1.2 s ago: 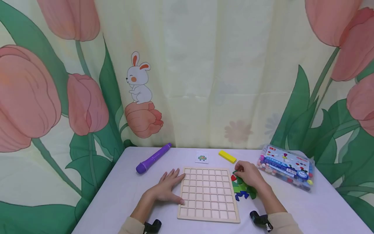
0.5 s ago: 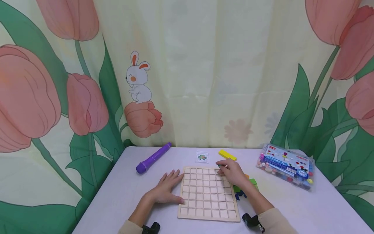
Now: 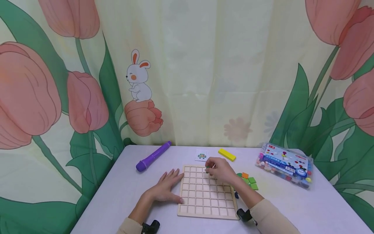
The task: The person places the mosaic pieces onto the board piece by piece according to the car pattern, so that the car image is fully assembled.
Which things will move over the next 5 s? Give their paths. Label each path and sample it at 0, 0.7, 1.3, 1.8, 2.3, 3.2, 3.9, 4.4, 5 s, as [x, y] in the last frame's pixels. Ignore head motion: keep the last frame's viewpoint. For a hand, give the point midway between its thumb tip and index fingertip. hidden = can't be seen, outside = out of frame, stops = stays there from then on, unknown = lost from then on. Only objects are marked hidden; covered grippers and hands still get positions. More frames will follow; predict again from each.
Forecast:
dark green quarter-circle tile: [207, 170] [202, 173] [199, 180] stops
right hand: [208, 169] [203, 175] [200, 183] [201, 183] [202, 180] [225, 168] [243, 169] [251, 176] [252, 181]

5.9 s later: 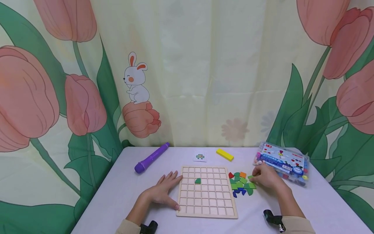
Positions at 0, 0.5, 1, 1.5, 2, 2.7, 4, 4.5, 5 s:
light green square tile: [251, 178] [251, 177] [244, 170] [230, 166] [216, 167] [206, 175] [204, 181] stops
right hand: [253, 179] [253, 178] [246, 171] [233, 167] [218, 169] [208, 178] [206, 184] [209, 179] [220, 174]

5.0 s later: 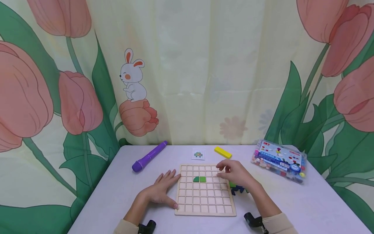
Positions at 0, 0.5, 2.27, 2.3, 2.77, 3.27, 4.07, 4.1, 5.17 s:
dark green quarter-circle tile: hidden hidden [235, 172] [235, 172] [235, 171] [230, 164] [219, 162] [218, 163] [209, 178]
right hand: [219, 173] [229, 170] [236, 173] [236, 173] [235, 173] [231, 166] [219, 162] [219, 163] [209, 179]

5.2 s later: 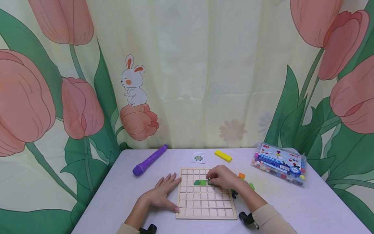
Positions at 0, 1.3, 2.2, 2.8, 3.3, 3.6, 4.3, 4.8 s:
dark green quarter-circle tile: hidden hidden hidden hidden [236, 180] [235, 180] [233, 175] [227, 171]
right hand: [209, 182] [209, 184] [227, 171] [234, 177] [236, 181] [236, 181] [235, 177] [227, 173]

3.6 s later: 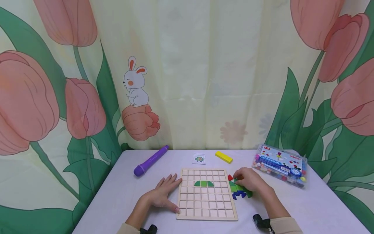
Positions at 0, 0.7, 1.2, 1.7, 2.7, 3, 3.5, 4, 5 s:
dark green quarter-circle tile: [236, 181] [234, 176] [227, 172] [219, 179] [198, 183] [195, 186] [192, 189] stops
right hand: [236, 182] [235, 178] [228, 174] [219, 179] [198, 185] [195, 189] [192, 191] stops

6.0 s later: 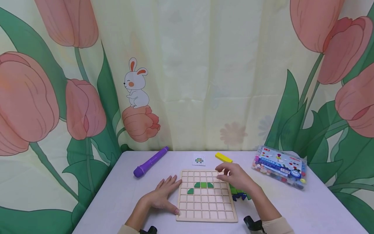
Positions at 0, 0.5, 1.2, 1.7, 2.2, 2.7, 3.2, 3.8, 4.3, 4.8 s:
light green square tile: [243, 185] [243, 185] [243, 185] [242, 184] [242, 184] [242, 183] [239, 178] [224, 177] [213, 181] [203, 183]
right hand: [218, 175] [232, 175] [244, 184] [244, 186] [244, 186] [244, 185] [240, 178] [225, 176] [215, 179] [205, 184]

